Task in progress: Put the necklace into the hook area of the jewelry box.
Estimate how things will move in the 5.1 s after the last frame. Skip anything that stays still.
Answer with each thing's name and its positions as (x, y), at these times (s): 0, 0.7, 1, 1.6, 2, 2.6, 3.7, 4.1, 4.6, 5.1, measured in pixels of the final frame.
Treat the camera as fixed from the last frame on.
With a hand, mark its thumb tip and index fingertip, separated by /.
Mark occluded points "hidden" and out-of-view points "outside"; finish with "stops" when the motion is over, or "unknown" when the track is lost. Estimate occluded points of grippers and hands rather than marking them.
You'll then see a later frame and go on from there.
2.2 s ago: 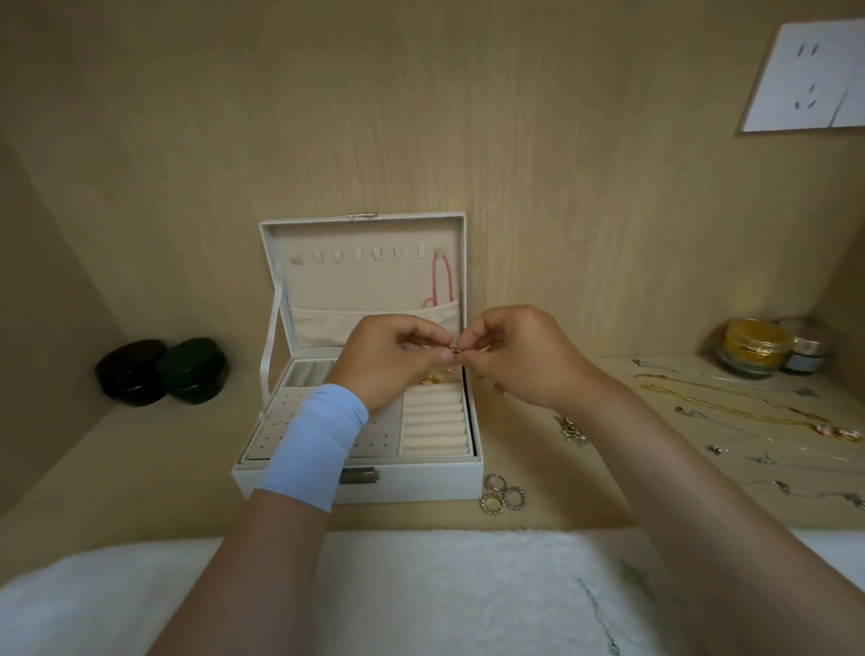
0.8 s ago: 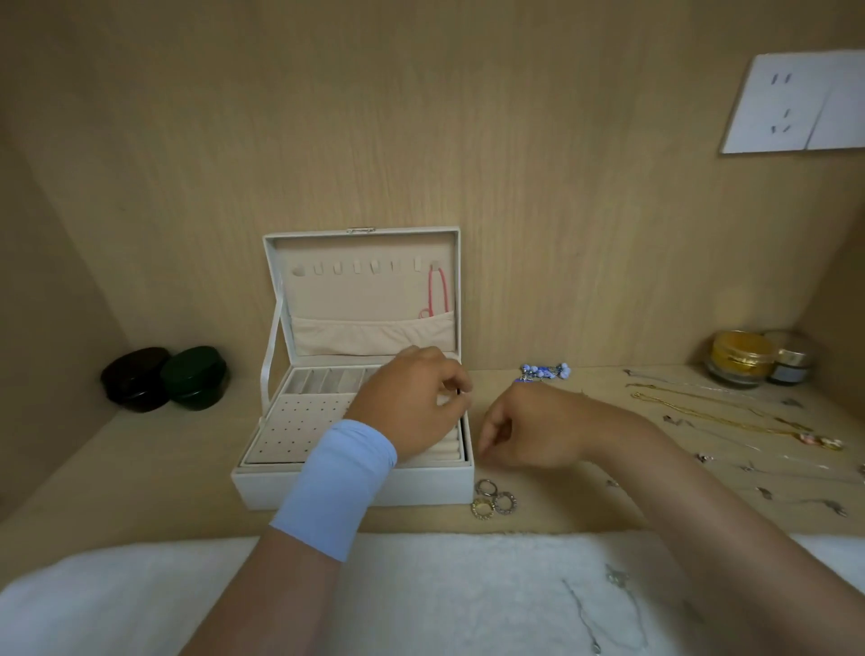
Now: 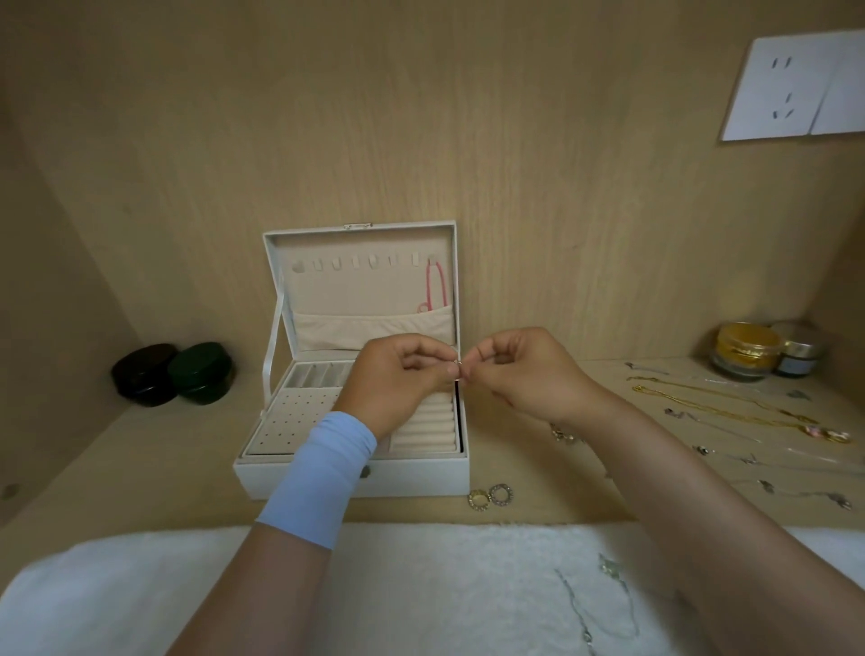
silver ring: (459, 369) (425, 393) (425, 394) hidden hidden hidden hidden hidden hidden (489, 399)
silver studded ring: (500, 494) (500, 494) (500, 494) (498, 486) (450, 372) (424, 406) hidden hidden hidden (490, 407)
pale gold studded ring: (478, 499) (478, 499) (478, 499) (478, 499) (478, 499) (478, 499) (492, 488) (440, 374) (427, 408) (493, 418)
left hand: (457, 373)/(455, 361) (428, 397)/(428, 394) (424, 393)/(426, 397) (480, 422)/(487, 412) (460, 390)/(455, 373) (414, 403)/(422, 401) (459, 419)/(471, 409) (440, 387)/(434, 373) (423, 412)/(424, 408) (411, 442)/(402, 385)
right hand: (462, 369)/(464, 376) (426, 393)/(426, 394) (434, 395)/(426, 399) (503, 503)/(500, 483) (461, 375)/(461, 371) (424, 406)/(428, 399) (491, 496)/(495, 483) (441, 376)/(445, 375) (429, 406)/(427, 409) (417, 445)/(420, 387)

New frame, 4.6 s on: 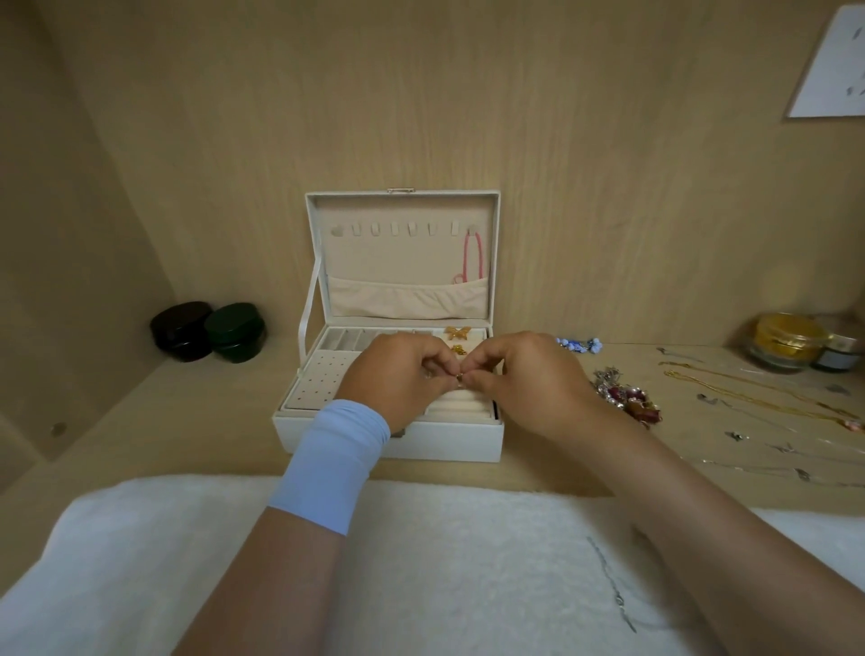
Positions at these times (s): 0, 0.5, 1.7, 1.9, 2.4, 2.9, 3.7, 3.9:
pale gold studded ring: (461, 376) (527, 389) stops
thin silver necklace: (618, 590) (618, 590) (605, 576) (592, 534) (620, 434) (508, 250) (515, 250) (503, 258)
left hand: (459, 378)/(460, 375) (446, 406)/(436, 352) (636, 630)/(644, 608) (624, 590)/(637, 608) (598, 345)/(616, 372) (485, 221)/(489, 236) (499, 233)/(492, 267) (498, 261)/(494, 289)
right hand: (464, 373)/(462, 376) (453, 409)/(455, 355) (676, 655)/(663, 632) (671, 580)/(671, 595) (632, 334)/(646, 352) (534, 220)/(528, 234) (535, 225)/(534, 235) (511, 256)/(519, 281)

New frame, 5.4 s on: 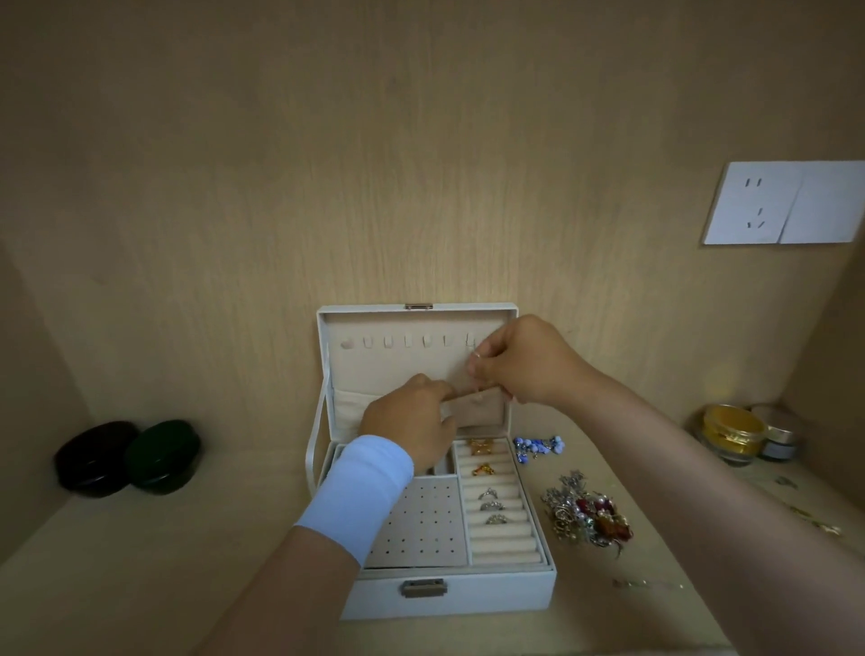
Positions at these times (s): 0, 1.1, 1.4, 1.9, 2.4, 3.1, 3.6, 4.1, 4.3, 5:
silver beaded pendant necklace: hidden hidden hidden hidden (651, 424) (612, 401) (440, 368) (442, 350) (444, 340) (447, 367)
left hand: (455, 410)/(457, 389) (597, 404)/(599, 405) (640, 435)/(649, 435) (611, 447)/(605, 449) (649, 410)/(643, 416) (564, 335)/(574, 339) (428, 334)/(430, 350) (415, 348)/(416, 364) (418, 332)/(415, 357) (448, 393)/(445, 412)
right hand: (476, 366)/(477, 378) (630, 407)/(621, 406) (677, 449)/(663, 455) (677, 447)/(666, 442) (658, 431)/(652, 438) (582, 328)/(579, 345) (454, 326)/(443, 341) (462, 344)/(456, 362) (462, 327)/(459, 341) (433, 374)/(435, 405)

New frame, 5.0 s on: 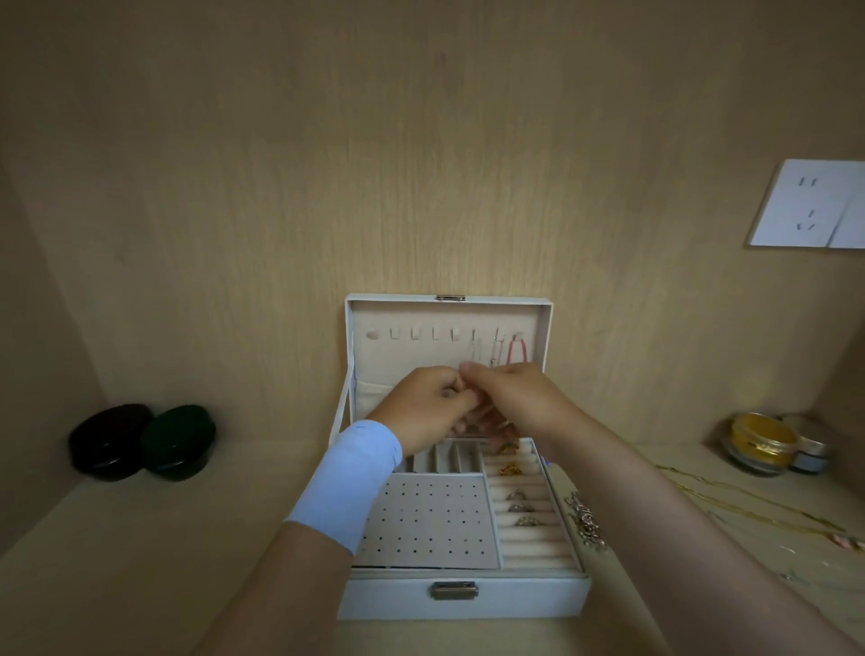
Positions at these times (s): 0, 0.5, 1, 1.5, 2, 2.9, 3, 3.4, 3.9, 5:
gold chain necklace: (740, 479) (740, 479) (740, 479) (740, 479) (740, 479) (740, 479) (736, 470) (750, 446) (812, 434) (454, 431)
left hand: (478, 389)/(474, 408) (489, 401)/(495, 399) (484, 376)/(491, 378) (468, 401)/(463, 391) (469, 396)/(464, 385) (669, 453)/(668, 448) (666, 459)/(660, 452) (669, 429)/(660, 442) (631, 345)/(638, 354) (448, 379)/(446, 388)
right hand: (463, 368)/(463, 400) (482, 343)/(473, 359) (469, 396)/(475, 414) (477, 341)/(478, 360) (484, 395)/(467, 394) (701, 479)/(692, 473) (699, 472)/(700, 475) (701, 443)/(700, 456) (677, 377)/(668, 381) (447, 392)/(442, 398)

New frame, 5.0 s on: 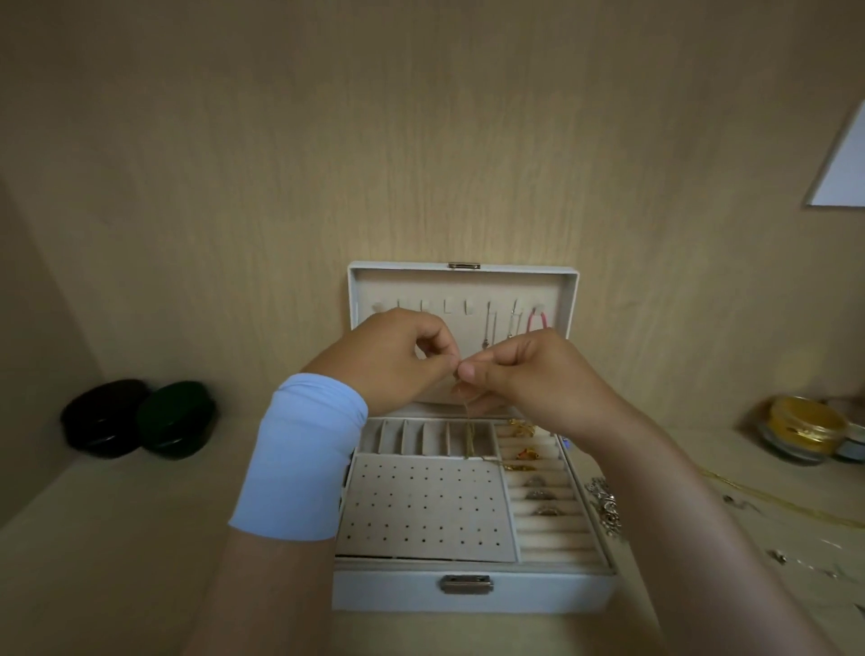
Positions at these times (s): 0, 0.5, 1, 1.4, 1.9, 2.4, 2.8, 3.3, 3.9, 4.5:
gold chain necklace: (469, 413) (471, 411) (479, 396) (464, 307) (458, 308) (469, 330) (474, 326) (466, 340) (465, 337) (470, 325)
left hand: (460, 355)/(458, 365) (464, 354)/(471, 357) (451, 344)/(455, 368) (447, 308)/(445, 323) (441, 308)/(434, 343) (465, 384)/(470, 398) (480, 376)/(480, 390) (454, 350)/(463, 342) (447, 385)/(453, 381) (511, 372)/(511, 361)
right hand: (459, 369)/(454, 375) (470, 359)/(464, 369) (492, 345)/(487, 368) (485, 296)/(481, 309) (481, 289)/(487, 307) (455, 356)/(441, 365) (470, 336)/(467, 356) (473, 354)/(471, 372) (460, 359)/(458, 368) (561, 365)/(551, 363)

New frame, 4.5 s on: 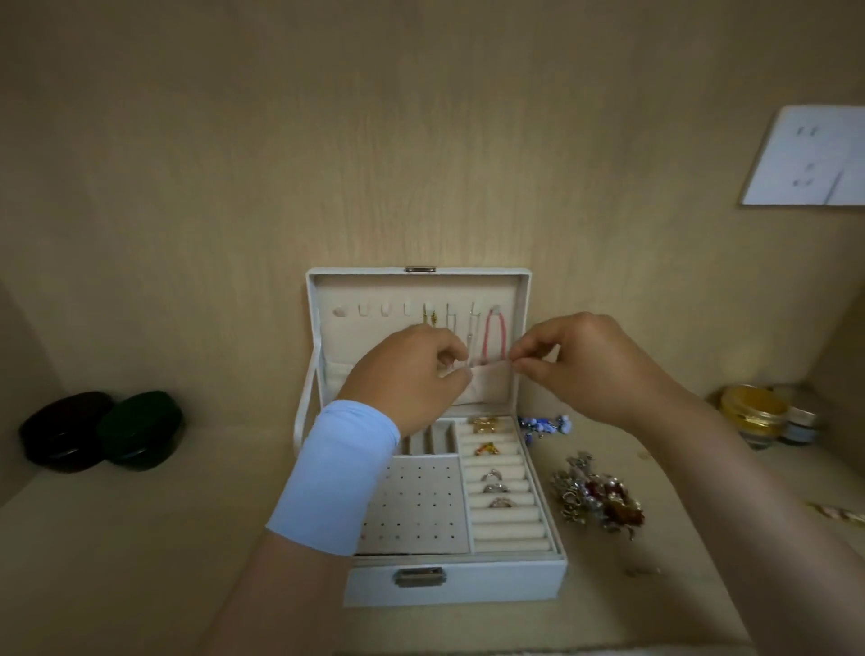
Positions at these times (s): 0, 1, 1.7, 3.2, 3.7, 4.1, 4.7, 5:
gold necklace with colorful pendant: (831, 513) (718, 465) (739, 419) (398, 420) (382, 414) (378, 408) (373, 398) (383, 396)
left hand: (470, 371)/(470, 360) (645, 436)/(635, 447) (579, 343)/(600, 350) (375, 331)/(374, 356) (391, 330)/(396, 353) (390, 299)/(390, 327) (412, 366)/(409, 385) (396, 380)/(403, 387)
right hand: (518, 362)/(508, 361) (681, 472)/(686, 468) (643, 371)/(633, 394) (459, 368)/(449, 395) (416, 342)/(404, 358) (416, 291)/(417, 299) (418, 364)/(406, 385) (389, 402)/(390, 420)

